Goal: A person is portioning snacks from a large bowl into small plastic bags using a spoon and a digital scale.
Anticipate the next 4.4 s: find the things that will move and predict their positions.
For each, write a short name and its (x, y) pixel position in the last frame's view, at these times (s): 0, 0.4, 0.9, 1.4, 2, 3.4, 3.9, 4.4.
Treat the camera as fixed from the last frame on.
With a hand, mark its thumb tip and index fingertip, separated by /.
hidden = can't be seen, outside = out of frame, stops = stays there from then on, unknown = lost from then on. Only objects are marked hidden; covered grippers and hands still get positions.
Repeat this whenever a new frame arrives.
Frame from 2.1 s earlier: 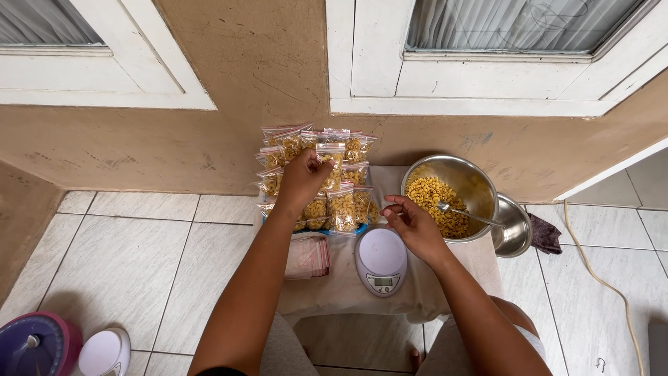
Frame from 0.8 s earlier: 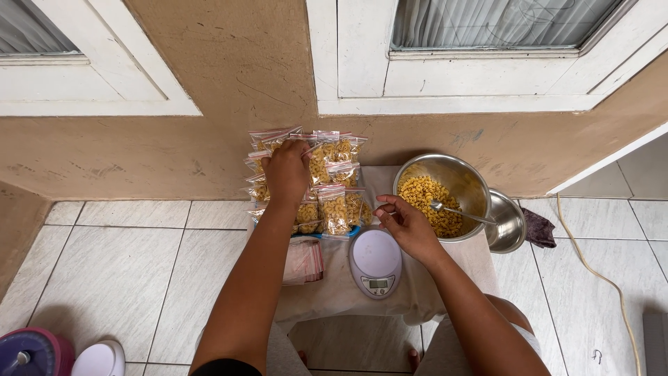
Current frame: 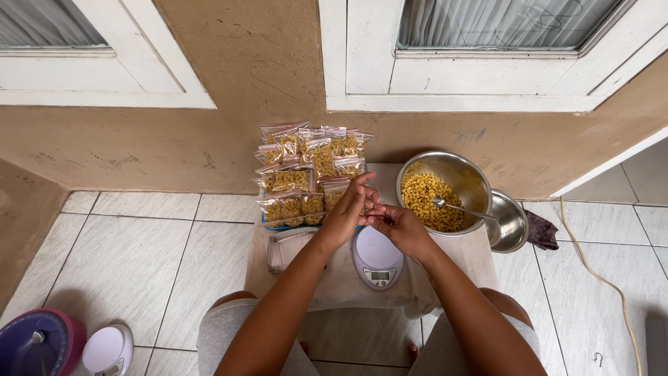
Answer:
small clear open zip bag: hidden hidden (316, 249) (359, 229) (408, 203) (408, 196) (406, 187) (393, 187)
left hand: (359, 187)/(373, 175) (314, 239)/(313, 229) (317, 264)/(314, 235) (374, 249)/(368, 218) (422, 223)/(423, 191) (426, 206)/(426, 185) (424, 198)/(417, 176) (407, 200)/(401, 178)
right hand: (370, 219)/(366, 219) (390, 214)/(393, 206) (401, 214)/(402, 205) (399, 243)/(393, 225) (425, 217)/(423, 217) (429, 204)/(422, 194) (477, 189)/(479, 180) (490, 200)/(493, 201)

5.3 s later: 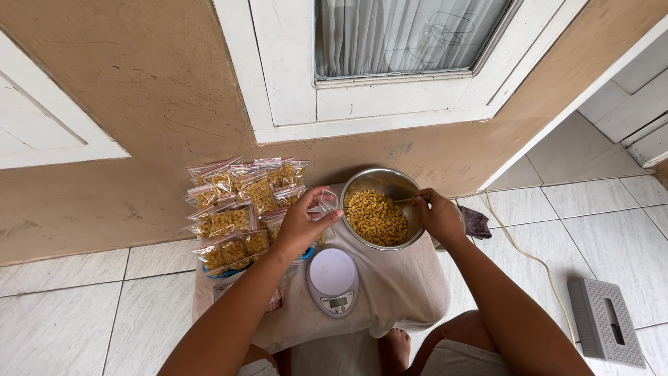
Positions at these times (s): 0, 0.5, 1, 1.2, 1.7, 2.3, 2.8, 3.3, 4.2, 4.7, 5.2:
long metal spoon: (405, 201) (402, 205) (406, 195) (407, 187) (397, 187) (390, 183) (403, 206) (400, 205) (391, 190) (384, 183) (396, 207)
left hand: (340, 214)/(328, 190) (340, 215)/(329, 193) (342, 220)/(331, 198) (343, 221)/(333, 200) (348, 223)/(342, 202) (344, 219)/(338, 200) (342, 219)/(332, 198) (343, 220)/(334, 199) (345, 221)/(340, 204) (343, 218)/(338, 201) (342, 218)/(335, 199)
right hand: (420, 201)/(417, 200) (423, 203)/(420, 202) (432, 192)/(427, 193) (438, 186)/(432, 186) (430, 185)/(423, 183) (423, 187)/(415, 183) (416, 206)/(413, 204) (424, 202)/(420, 202) (423, 188)/(413, 186) (418, 186)/(410, 182) (411, 207)/(409, 206)

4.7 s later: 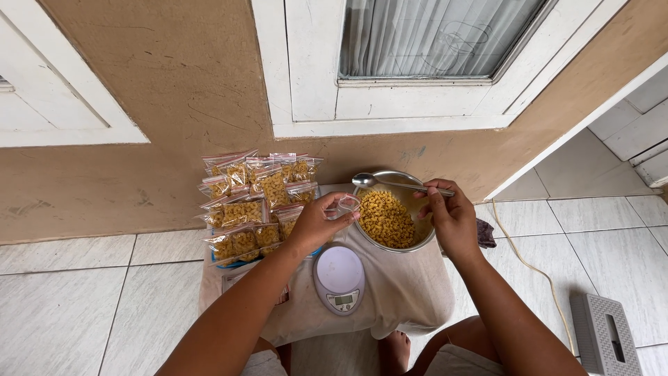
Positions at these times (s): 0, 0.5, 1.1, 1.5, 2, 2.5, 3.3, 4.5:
long metal spoon: (401, 185) (407, 209) (404, 204) (412, 190) (395, 189) (410, 203) (404, 203) (408, 194)
right hand: (434, 190)/(426, 185) (422, 210)/(419, 210) (428, 202)/(424, 202) (442, 190)/(436, 189) (429, 192)/(421, 189) (432, 202)/(425, 202) (433, 199)/(424, 200) (433, 194)/(425, 193)

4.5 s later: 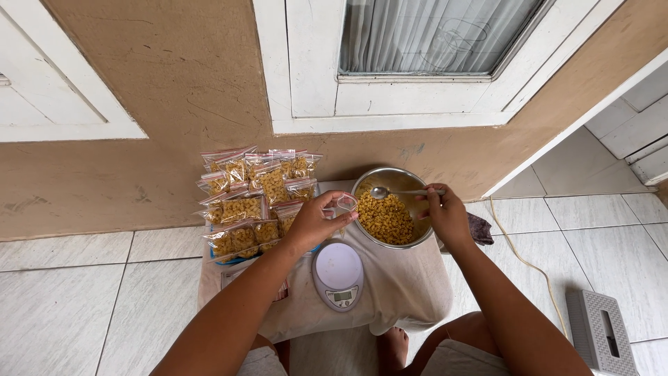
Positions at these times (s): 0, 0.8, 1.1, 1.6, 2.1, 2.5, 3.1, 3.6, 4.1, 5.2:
long metal spoon: (407, 192) (397, 204) (404, 195) (390, 189) (406, 196) (394, 211) (399, 205) (405, 192) (403, 184) (398, 205)
right hand: (432, 191)/(423, 191) (424, 199)/(417, 202) (435, 192)/(425, 191) (428, 188)/(416, 186) (434, 193)/(425, 194) (415, 207)/(408, 207) (426, 201)/(417, 203) (440, 187)/(429, 188) (441, 185)/(429, 183) (424, 201)/(417, 201)

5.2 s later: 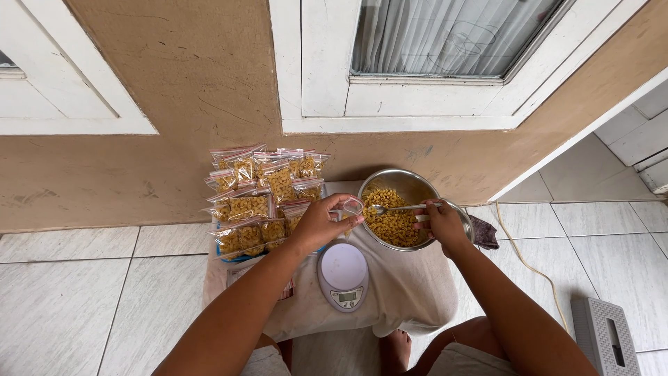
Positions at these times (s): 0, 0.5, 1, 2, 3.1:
long metal spoon: (404, 207) (413, 195) (403, 191) (400, 211) (402, 208)
right hand: (431, 204)/(424, 204) (446, 191)/(436, 191) (443, 192)/(430, 189) (428, 206)/(420, 206) (429, 204)/(420, 205)

